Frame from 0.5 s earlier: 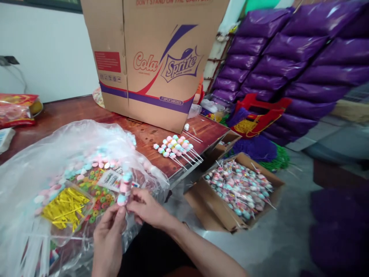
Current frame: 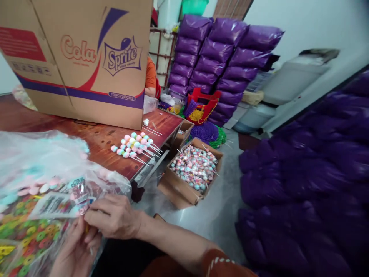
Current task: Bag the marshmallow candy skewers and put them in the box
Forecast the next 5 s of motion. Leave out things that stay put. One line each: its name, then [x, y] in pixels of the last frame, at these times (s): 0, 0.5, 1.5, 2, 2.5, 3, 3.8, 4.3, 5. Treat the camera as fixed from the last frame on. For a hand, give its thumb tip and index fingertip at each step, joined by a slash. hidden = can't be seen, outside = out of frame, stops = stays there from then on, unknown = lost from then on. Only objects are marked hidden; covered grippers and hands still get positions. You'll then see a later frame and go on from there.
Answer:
bagged marshmallow skewer: [81, 197] [129, 194] hidden hidden hidden hidden hidden hidden hidden
small clear printed candy bag: hidden hidden [76, 207] [72, 212] [83, 209] [72, 206] [63, 211] [54, 220] [61, 218]
pastel marshmallow skewer: hidden hidden hidden hidden hidden [131, 150] [98, 196] [93, 209] [89, 214]
left hand: [88, 217]/[86, 217] [126, 199]/[129, 201] [69, 207]/[71, 208] [60, 223]/[72, 219] [70, 210]/[71, 214] [53, 210]/[57, 216] [43, 215]/[50, 222] [50, 218]/[59, 218] [66, 214]/[73, 211]
right hand: [85, 221]/[88, 219] [135, 195]/[133, 203] [103, 206]/[103, 206] [80, 210]/[85, 213] [96, 199]/[108, 209] [131, 159]/[131, 158] [120, 196]/[116, 202] [116, 203]/[113, 212] [110, 209]/[106, 218]

